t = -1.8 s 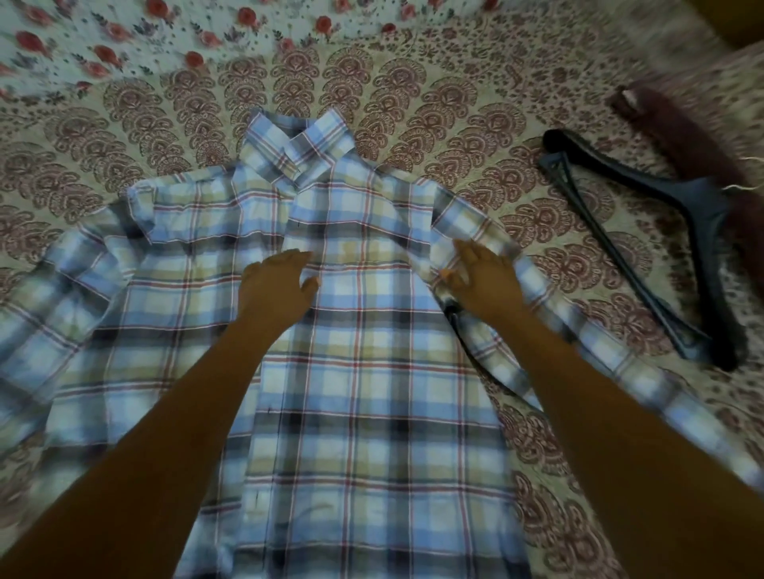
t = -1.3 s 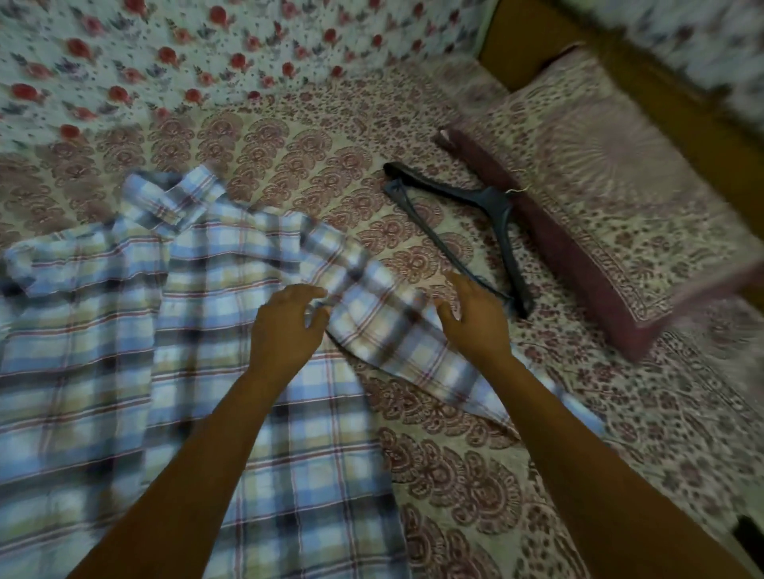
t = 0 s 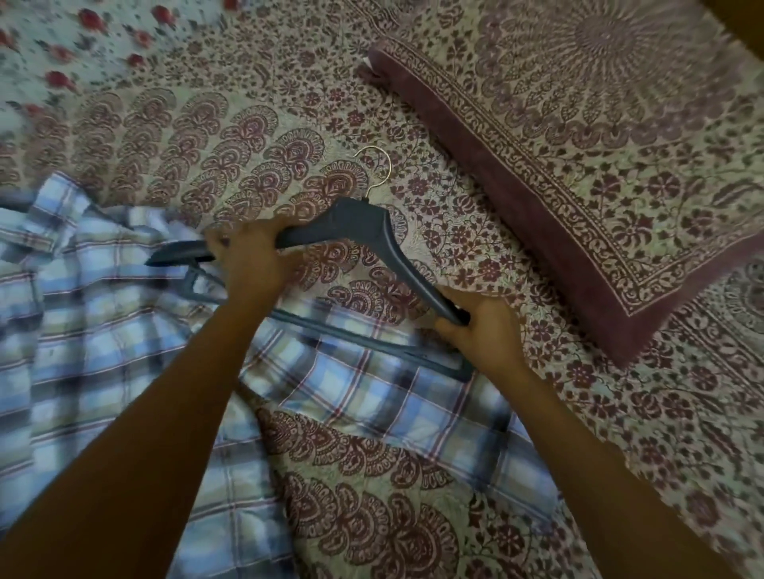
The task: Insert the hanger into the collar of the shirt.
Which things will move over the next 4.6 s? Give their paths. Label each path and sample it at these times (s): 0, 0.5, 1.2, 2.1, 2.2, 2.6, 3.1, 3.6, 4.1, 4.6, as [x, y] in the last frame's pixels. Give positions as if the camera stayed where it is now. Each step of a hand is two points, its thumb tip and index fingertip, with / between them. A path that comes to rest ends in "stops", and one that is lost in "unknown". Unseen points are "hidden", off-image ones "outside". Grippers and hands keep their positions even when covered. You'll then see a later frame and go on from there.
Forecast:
blue plaid shirt: [95, 400] [95, 400] [95, 400] [129, 397] [123, 400] [89, 401] [97, 400] [123, 388] [126, 391] [91, 410]
black plastic hanger: [344, 263] [145, 341] outside outside outside outside [38, 224] [53, 220] [66, 198] [57, 210]
left hand: [300, 248]/[293, 224] [60, 346]/[56, 320] outside outside outside outside outside outside [62, 283]/[24, 270] outside
right hand: [430, 319]/[431, 283] [261, 382]/[267, 340] outside/[12, 351] [45, 287]/[69, 249] [51, 263]/[73, 251] [10, 241]/[25, 243] [14, 228]/[51, 186] [80, 211]/[86, 189] [88, 198]/[104, 183] [75, 212]/[92, 193]

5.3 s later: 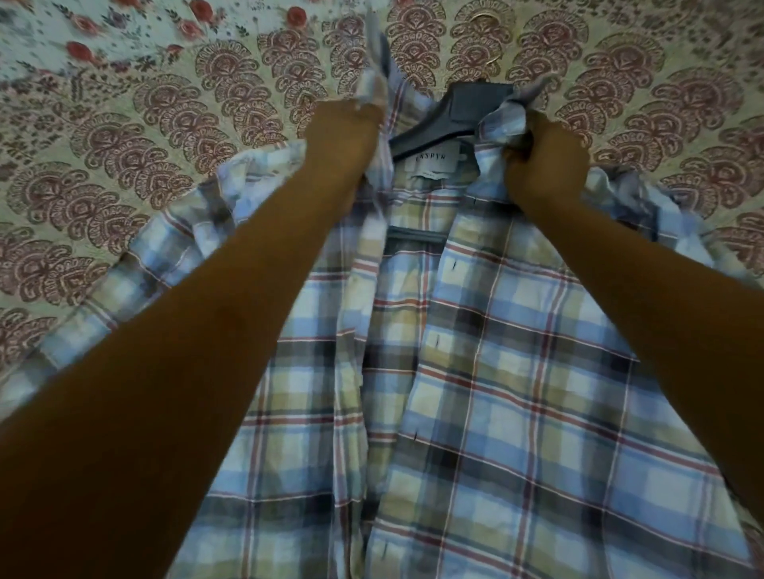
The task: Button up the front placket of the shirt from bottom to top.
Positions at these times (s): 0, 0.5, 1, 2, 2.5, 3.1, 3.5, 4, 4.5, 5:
blue plaid shirt: [412, 376] [420, 370] [416, 408] outside outside outside outside outside outside outside
left hand: [374, 107]/[378, 126] [429, 235]/[420, 219] [363, 485]/[373, 434] outside outside outside outside outside outside outside
right hand: [520, 143]/[520, 115] [488, 188]/[499, 160] [414, 533]/[421, 464] outside outside outside outside outside outside outside

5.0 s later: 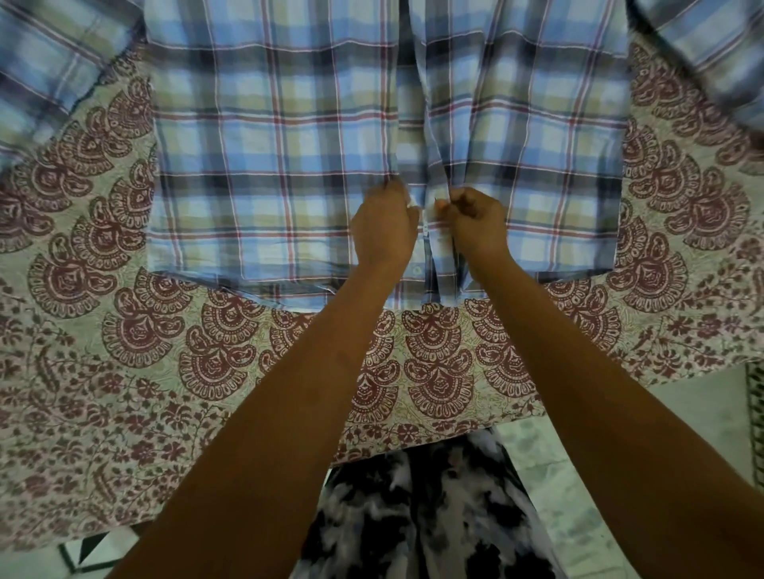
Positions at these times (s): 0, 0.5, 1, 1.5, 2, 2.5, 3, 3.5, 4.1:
blue plaid shirt: [394, 101] [394, 84] [398, 91] [406, 86] [401, 92] [400, 91] [401, 91] [399, 85] [399, 80]
left hand: [409, 204]/[402, 201] [406, 209]/[413, 212] [401, 211]/[418, 209] [417, 209]/[421, 204] [410, 203]/[410, 201] [412, 209]/[417, 207] [392, 201]/[389, 202] [380, 131]/[395, 123] [376, 123]/[396, 128]
right hand: [443, 206]/[439, 208] [424, 215]/[420, 219] [442, 203]/[419, 218] [424, 214]/[423, 213] [414, 210]/[418, 203] [430, 205]/[421, 202] [422, 201]/[419, 212] [396, 163]/[414, 118] [430, 143]/[421, 137]

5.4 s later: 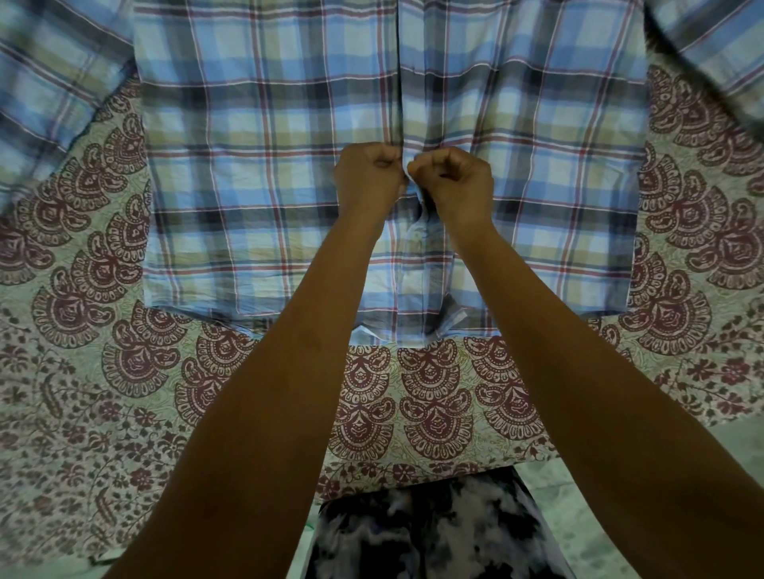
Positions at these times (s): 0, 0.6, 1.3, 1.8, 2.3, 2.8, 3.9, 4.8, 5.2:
blue plaid shirt: [394, 113] [395, 110] [397, 109] [398, 95] [398, 74] [401, 75] [404, 80] [403, 71] [401, 61]
left hand: [396, 173]/[407, 161] [399, 154]/[404, 153] [393, 158]/[399, 159] [396, 160]/[394, 157] [363, 87]/[390, 78] [382, 71]/[389, 57] [395, 72]/[413, 68] [396, 76]/[406, 69] [407, 64]/[407, 69]
right hand: [413, 169]/[413, 170] [416, 162]/[407, 170] [420, 162]/[412, 171] [416, 165]/[412, 173] [394, 100]/[412, 72] [426, 105]/[429, 97] [434, 80]/[418, 73] [423, 78]/[415, 84] [426, 63]/[421, 78]

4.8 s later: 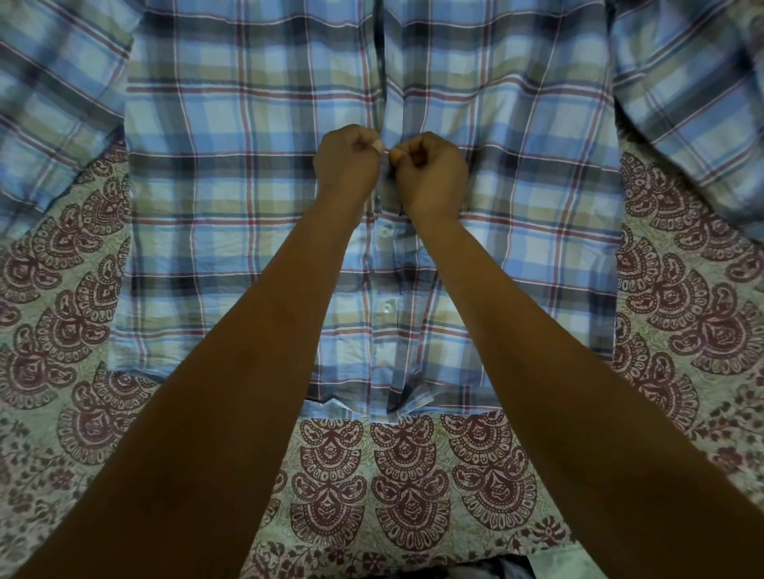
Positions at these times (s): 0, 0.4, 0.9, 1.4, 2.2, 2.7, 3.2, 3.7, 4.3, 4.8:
blue plaid shirt: [382, 149] [379, 142] [382, 140] [383, 127] stops
left hand: [375, 153]/[385, 147] [386, 143]/[384, 151] [375, 136]/[378, 144] [343, 72]/[358, 60] [369, 48]/[376, 50] [373, 48]/[391, 48] [376, 58]/[389, 53] [388, 62]/[389, 61] [378, 68]/[380, 59] [353, 47]/[360, 47]
right hand: [401, 156]/[394, 161] [403, 146]/[399, 157] [395, 153]/[399, 159] [374, 90]/[398, 67] [407, 81]/[401, 68] [403, 81]/[402, 77] [413, 71]/[395, 65] [390, 64]/[392, 67] [391, 57]/[387, 58] [396, 63]/[399, 62]

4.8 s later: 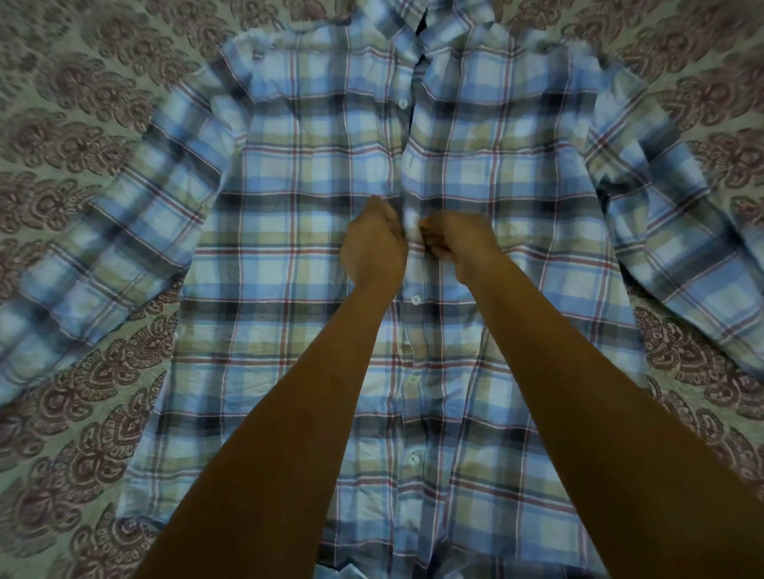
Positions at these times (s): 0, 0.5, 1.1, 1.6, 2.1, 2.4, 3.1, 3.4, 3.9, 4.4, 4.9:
left hand: [385, 218]/[390, 217] [382, 151]/[401, 143] [391, 162]/[396, 157] [408, 158]/[415, 157] [402, 159]/[411, 162] [413, 160]/[416, 167] [402, 173]/[413, 169] [416, 157]/[416, 161] [403, 156]/[408, 160] [394, 155]/[401, 151] [392, 95]/[408, 92]
right hand: [421, 229]/[424, 231] [403, 174]/[422, 153] [421, 167]/[420, 167] [427, 173]/[421, 167] [429, 174]/[424, 171] [427, 174]/[420, 169] [419, 172]/[420, 170] [420, 164]/[422, 167] [422, 161]/[415, 171] [422, 160]/[424, 174] [401, 110]/[439, 86]

